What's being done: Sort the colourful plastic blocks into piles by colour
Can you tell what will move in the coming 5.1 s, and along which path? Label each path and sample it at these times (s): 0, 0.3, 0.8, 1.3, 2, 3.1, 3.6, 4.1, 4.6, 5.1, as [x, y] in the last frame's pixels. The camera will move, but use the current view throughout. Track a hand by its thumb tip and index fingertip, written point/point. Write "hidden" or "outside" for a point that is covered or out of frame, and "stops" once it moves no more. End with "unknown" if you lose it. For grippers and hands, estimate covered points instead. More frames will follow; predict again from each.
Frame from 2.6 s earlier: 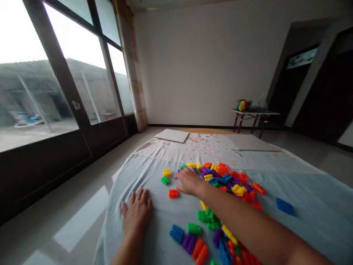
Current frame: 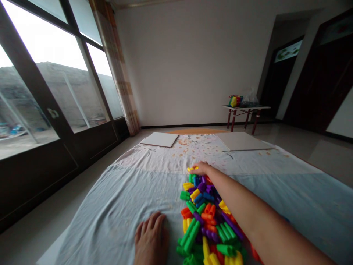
pile of colourful plastic blocks: [210, 219] [208, 228] [208, 233] [210, 250] [210, 250] [206, 246] [208, 244] outside [207, 249] [208, 222]
left hand: [160, 229]/[165, 217] [160, 226]/[166, 215] [161, 225]/[165, 216] [162, 222]/[165, 216] [168, 233]/[167, 214] [161, 247]/[160, 220] unknown
right hand: [190, 174]/[192, 170] [190, 201]/[187, 197] [204, 176]/[203, 170] [211, 200]/[202, 193] [225, 197]/[217, 193] [223, 186]/[220, 181] [215, 217]/[201, 203] [268, 222]/[253, 216] [254, 229]/[247, 219] [253, 229]/[246, 220]

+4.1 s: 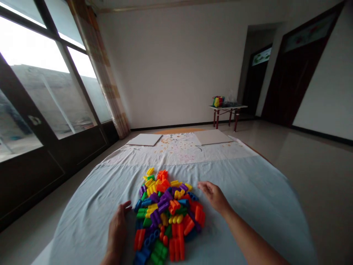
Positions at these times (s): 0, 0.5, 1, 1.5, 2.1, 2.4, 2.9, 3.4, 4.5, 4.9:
pile of colourful plastic blocks: [167, 215] [164, 209] [171, 197] [171, 195] [166, 208] [165, 213] [168, 210] [161, 210] [161, 215] [161, 215]
left hand: [120, 206]/[131, 204] [133, 190]/[137, 188] [165, 172]/[162, 170] [165, 177]/[161, 175] [161, 184]/[162, 182] [159, 193]/[162, 189] [175, 222]/[178, 203] [178, 256]/[176, 206] [118, 200]/[124, 200] [119, 201]/[125, 203]
right hand: [200, 187]/[197, 187] [196, 194]/[195, 190] [197, 195]/[195, 191] [195, 194]/[194, 192] [195, 194]/[194, 192] [196, 195]/[194, 192] [194, 197]/[193, 192] [181, 207]/[182, 191] [198, 189]/[195, 187] [195, 189]/[192, 190]

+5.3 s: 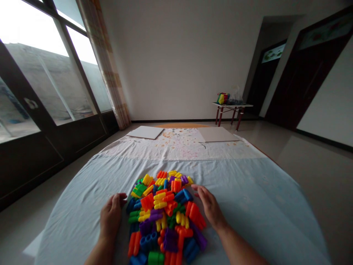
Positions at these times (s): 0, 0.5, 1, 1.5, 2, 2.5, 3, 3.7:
pile of colourful plastic blocks: [164, 216] [163, 218] [164, 216] [158, 215] [156, 214] [153, 216] [150, 213] [155, 208]
left hand: [119, 194]/[125, 197] [119, 195]/[125, 197] [115, 196]/[123, 197] [112, 197]/[122, 198] [110, 198]/[119, 198] [112, 197]/[120, 198] [114, 197]/[122, 197] [107, 199]/[115, 197]
right hand: [199, 190]/[192, 187] [203, 187]/[197, 187] [182, 186]/[186, 178] [174, 176]/[175, 177] [178, 179]/[181, 173] outside/[148, 225] [154, 249]/[159, 204] [135, 259]/[131, 244]

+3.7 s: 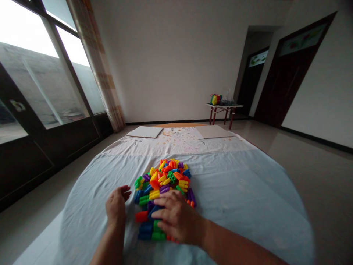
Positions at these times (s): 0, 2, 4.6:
pile of colourful plastic blocks: [164, 195] [164, 183] [164, 183]
right hand: [158, 228]/[152, 219] [207, 158]/[208, 154] [221, 159]/[215, 154]

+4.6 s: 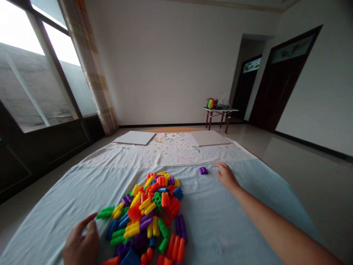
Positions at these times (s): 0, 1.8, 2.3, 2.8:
right hand: [219, 173]/[212, 168] [220, 173]/[219, 171] [202, 178]/[199, 176] [205, 176]/[202, 169]

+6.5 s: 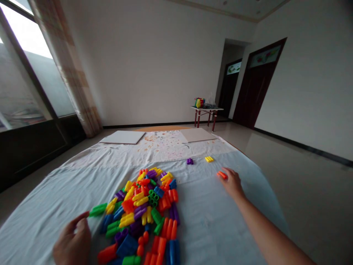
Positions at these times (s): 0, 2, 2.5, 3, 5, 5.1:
orange plastic block: [173, 196] [228, 183] [225, 181] hidden [227, 184] [227, 184]
blue plastic block: [173, 184] [173, 184] [173, 184] [173, 184] [198, 186] [196, 186]
right hand: [220, 175]/[219, 168] [229, 187]/[228, 181] [223, 182]/[221, 173] [210, 180]/[209, 172] [202, 191]/[196, 185] [201, 191]/[195, 185]

